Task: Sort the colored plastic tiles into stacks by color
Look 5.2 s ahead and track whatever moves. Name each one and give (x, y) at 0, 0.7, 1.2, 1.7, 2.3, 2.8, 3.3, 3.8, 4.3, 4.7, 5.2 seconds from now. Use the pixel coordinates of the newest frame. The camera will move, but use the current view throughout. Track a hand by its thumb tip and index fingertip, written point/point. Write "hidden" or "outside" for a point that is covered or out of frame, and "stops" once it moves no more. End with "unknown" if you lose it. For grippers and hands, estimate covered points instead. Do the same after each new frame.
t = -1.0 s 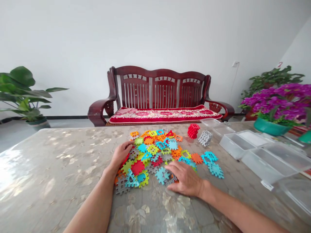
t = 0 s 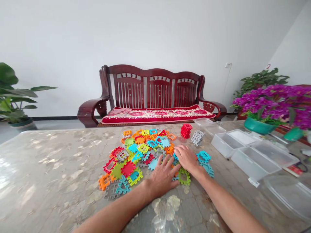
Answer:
pile of mixed colored tiles: (145, 157) (143, 150) (143, 153) (142, 153) (147, 150) (151, 151) (147, 151) stops
solid red square tile: (128, 169) (128, 169) (128, 169) (125, 165) hidden hidden (152, 141) stops
orange window tile: (104, 182) (104, 182) (104, 182) (102, 181) (100, 175) stops
left hand: (181, 186)/(181, 166) (158, 145)/(157, 147) (124, 144)/(125, 140) (118, 148)/(122, 144) (116, 143)/(122, 142) (139, 133)/(141, 130) (117, 143)/(119, 139) (124, 142)/(127, 139) stops
right hand: (176, 149)/(174, 147) (180, 138)/(177, 136) (183, 155)/(183, 148) (157, 166)/(154, 155) (119, 182)/(119, 163) (143, 146)/(141, 138) (172, 140)/(170, 136) (169, 144)/(167, 138) (153, 145)/(150, 136) (152, 144)/(152, 141) (153, 145)/(150, 138)

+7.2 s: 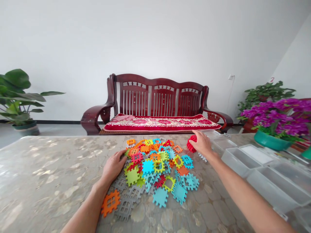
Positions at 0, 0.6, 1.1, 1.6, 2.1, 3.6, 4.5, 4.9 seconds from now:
red cutout tile: (160, 181) (160, 182) (159, 180) (168, 158) (168, 156) (195, 138) hidden hidden
red window tile: (137, 157) (137, 157) (137, 157) (137, 157) (137, 157) (136, 158) (197, 133) (196, 136)
right hand: (190, 140)/(190, 132) (166, 180)/(161, 181) (164, 176)/(164, 179) (172, 152)/(170, 154) (173, 162)/(166, 151) (138, 163)/(136, 153) (194, 135)/(199, 129) (193, 136)/(197, 131)

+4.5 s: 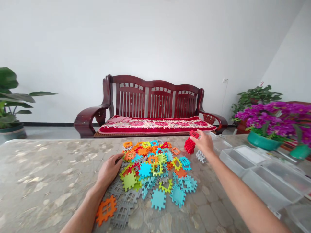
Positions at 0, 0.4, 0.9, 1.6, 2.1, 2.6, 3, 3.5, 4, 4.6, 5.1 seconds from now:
red cutout tile: (132, 169) (132, 169) (132, 169) (145, 156) (191, 135) (194, 136) (194, 138) (194, 138) (194, 138) hidden hidden
solid bright blue square tile: (145, 170) (145, 170) (147, 171) (150, 173) (153, 173) (153, 173) (153, 173) (149, 183) (144, 191) stops
right hand: (191, 136)/(196, 131) (191, 137)/(194, 132) (141, 170)/(136, 164) (150, 162)/(143, 150) (189, 139)/(193, 131) (194, 137)/(194, 131) (166, 160)/(164, 151) (159, 176)/(151, 165) (172, 171)/(166, 164) (164, 186)/(160, 171) (163, 174)/(158, 169)

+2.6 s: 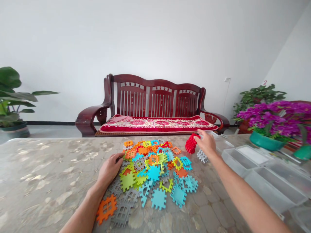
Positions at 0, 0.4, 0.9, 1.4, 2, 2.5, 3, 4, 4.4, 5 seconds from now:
solid bright blue square tile: (154, 173) (154, 173) (149, 182) (144, 191) stops
right hand: (195, 136)/(195, 131) (166, 159)/(165, 151) (159, 176)/(151, 164) (172, 171)/(166, 164) (164, 186)/(160, 171) (163, 173)/(159, 168) (159, 161)/(151, 151) (179, 156)/(177, 149) (174, 159)/(178, 150) (182, 155)/(182, 146)

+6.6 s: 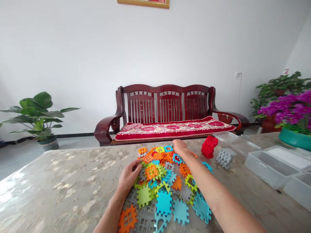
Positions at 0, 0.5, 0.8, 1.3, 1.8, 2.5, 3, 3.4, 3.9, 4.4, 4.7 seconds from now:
gray plastic tile: hidden (183, 148) (196, 158) (184, 154) (207, 155) (231, 151) (228, 154) (228, 154) (228, 154) hidden hidden
solid bright blue square tile: (164, 203) (164, 203) (164, 203) (164, 203) (164, 203) (164, 203) (164, 203) (164, 203) (164, 203) (164, 197) (170, 199)
right hand: (173, 147)/(172, 145) (182, 147)/(178, 146) (194, 158)/(191, 158) (182, 154)/(183, 151) (202, 156)/(201, 148) (228, 151)/(229, 144) (198, 167)/(193, 164) (187, 205)/(178, 179) (186, 190)/(177, 179) (168, 207)/(160, 187) (175, 198)/(169, 188)

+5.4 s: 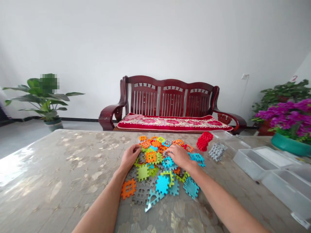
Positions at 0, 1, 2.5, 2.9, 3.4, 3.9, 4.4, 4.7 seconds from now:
gray lattice tile: (166, 153) (163, 149) (211, 142) (222, 142) (220, 146) stops
right hand: (169, 154)/(165, 154) (167, 152)/(162, 152) (209, 145)/(210, 139) (221, 146)/(225, 139) (205, 145)/(202, 140) (167, 146)/(167, 137) (165, 148)/(164, 142) (171, 147)/(167, 147)

